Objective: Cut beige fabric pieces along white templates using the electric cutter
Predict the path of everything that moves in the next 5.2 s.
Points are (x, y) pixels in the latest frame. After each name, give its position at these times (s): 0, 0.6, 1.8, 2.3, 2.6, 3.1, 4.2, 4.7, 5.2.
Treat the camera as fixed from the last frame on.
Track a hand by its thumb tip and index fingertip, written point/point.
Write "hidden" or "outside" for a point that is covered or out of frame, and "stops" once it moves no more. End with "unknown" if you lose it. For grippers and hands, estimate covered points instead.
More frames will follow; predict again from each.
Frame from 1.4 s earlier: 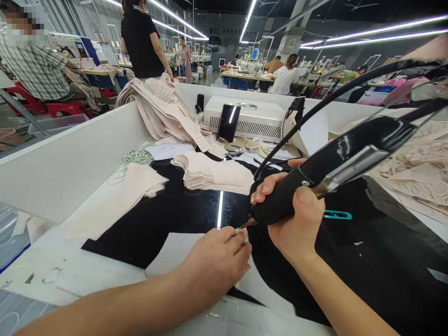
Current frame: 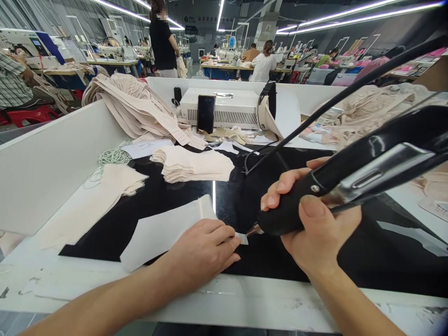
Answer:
black electric cutter: (354, 175) (359, 183) (357, 180) (347, 187) (334, 193) (342, 191) (334, 162) (308, 161) (328, 163)
left hand: (242, 255)/(239, 242) (243, 254)/(240, 241) (236, 250)/(237, 242) (222, 248)/(224, 243) (223, 249)/(225, 240) (224, 247)/(224, 237) (224, 246)/(225, 234) stops
right hand: (293, 189)/(310, 168) (300, 197)/(317, 173) (289, 194)/(313, 175) (291, 198)/(314, 175) (289, 198)/(311, 174) (290, 198)/(312, 174) (278, 174)/(301, 163) (259, 174)/(280, 164) (273, 177)/(295, 165)

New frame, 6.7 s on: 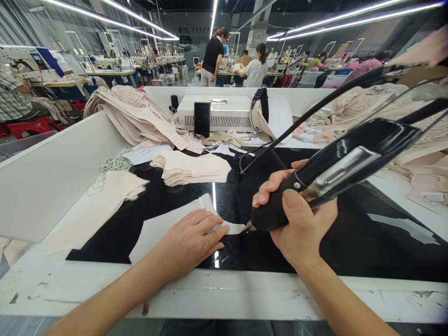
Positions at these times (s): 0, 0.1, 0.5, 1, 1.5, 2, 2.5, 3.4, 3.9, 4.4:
black electric cutter: (328, 173) (329, 173) (330, 170) (327, 170) (338, 167) (322, 169) (305, 149) (273, 154) (268, 159) (271, 164)
pale fabric piece with narrow tail: (180, 226) (180, 226) (179, 225) (179, 225) (179, 225) (180, 225) (203, 234) (199, 252) (200, 255) (201, 260)
left hand: (224, 241)/(227, 231) (225, 242)/(228, 232) (235, 246)/(237, 232) (235, 245)/(236, 231) (232, 246)/(235, 230) (234, 241)/(236, 228) (200, 239)/(206, 245) (213, 236)/(219, 215) (215, 238)/(220, 217) (216, 238)/(226, 212)
right hand: (278, 186)/(295, 169) (279, 186)/(295, 169) (279, 184)/(296, 169) (276, 183)/(294, 169) (283, 181)/(300, 165) (274, 179)/(292, 168) (271, 156)/(286, 151) (239, 160)/(254, 158) (232, 165)/(250, 164) (234, 174)/(250, 169)

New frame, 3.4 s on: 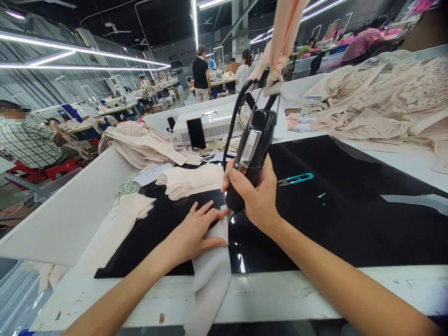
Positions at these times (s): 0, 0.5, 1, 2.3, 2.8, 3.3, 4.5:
black electric cutter: (252, 157) (248, 162) (250, 166) (258, 185) (265, 180) (283, 180) (239, 155)
pale fabric piece with narrow tail: (212, 261) (213, 264) (215, 269) (209, 249) (212, 246) (213, 248) (213, 253)
left hand: (224, 243)/(226, 221) (226, 245)/(228, 223) (227, 245)/(233, 217) (214, 242)/(221, 242) (212, 221)/(223, 219) (214, 228)/(222, 224) (214, 231)/(224, 225)
right hand: (222, 168)/(238, 163) (217, 174)/(235, 169) (220, 181)/(235, 174) (230, 191)/(244, 182) (235, 190)/(249, 174) (246, 198)/(260, 179) (212, 168)/(230, 159)

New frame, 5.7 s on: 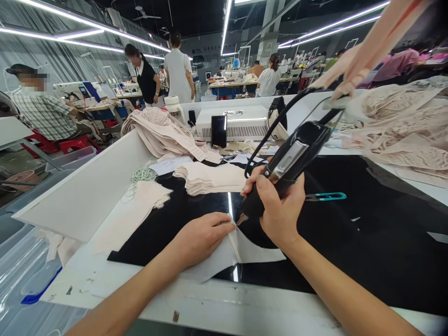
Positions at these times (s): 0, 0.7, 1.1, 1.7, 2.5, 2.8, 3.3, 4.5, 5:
black electric cutter: (287, 168) (305, 170) (299, 174) (309, 179) (379, 200) (380, 199) (335, 185) (357, 176) (357, 176)
pale fabric piece with narrow tail: (223, 252) (224, 248) (223, 249) (222, 249) (212, 244) (212, 245) (213, 247) (230, 250) (232, 202)
left hand: (223, 231)/(236, 228) (236, 240)/(238, 238) (232, 241)/(238, 239) (229, 242)/(238, 242) (246, 256)/(250, 256) (241, 258)/(251, 256) (249, 260)/(255, 257) (245, 241)/(239, 241) (223, 172)/(226, 163)
right hand: (251, 174)/(269, 170) (258, 178)/(276, 175) (252, 180)/(270, 177) (258, 187)/(278, 180) (304, 205)/(326, 194) (303, 207)/(328, 198) (282, 195)/(297, 182) unknown

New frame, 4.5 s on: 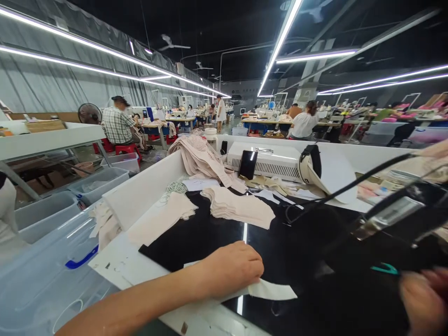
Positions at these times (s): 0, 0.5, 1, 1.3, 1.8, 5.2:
pale fabric piece with narrow tail: (242, 285) (253, 234) (241, 196) (239, 205) stops
pale fabric piece with seam: hidden hidden hidden hidden (164, 221) (216, 277)
left hand: (260, 281)/(253, 279) (248, 200)/(252, 193) (225, 187)/(230, 182) (226, 193)/(228, 190) (187, 201)/(181, 202) (204, 258)/(203, 259)

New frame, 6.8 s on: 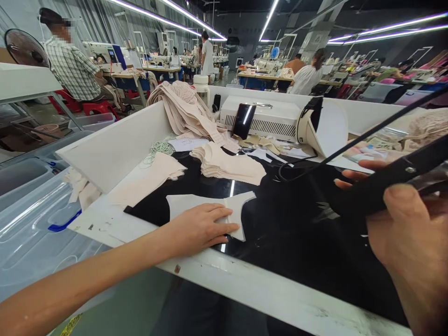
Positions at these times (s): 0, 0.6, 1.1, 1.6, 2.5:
black electric cutter: (395, 185) (373, 188) (356, 196) (348, 190) (345, 194)
left hand: (228, 239)/(236, 228) (235, 234)/(232, 246) (241, 236)/(239, 242) (243, 237)/(242, 241) (242, 244)/(240, 230)
right hand: (373, 179)/(402, 161) (321, 186)/(337, 185) (302, 204)/(323, 187) (292, 198)/(318, 182) (290, 196)/(319, 180)

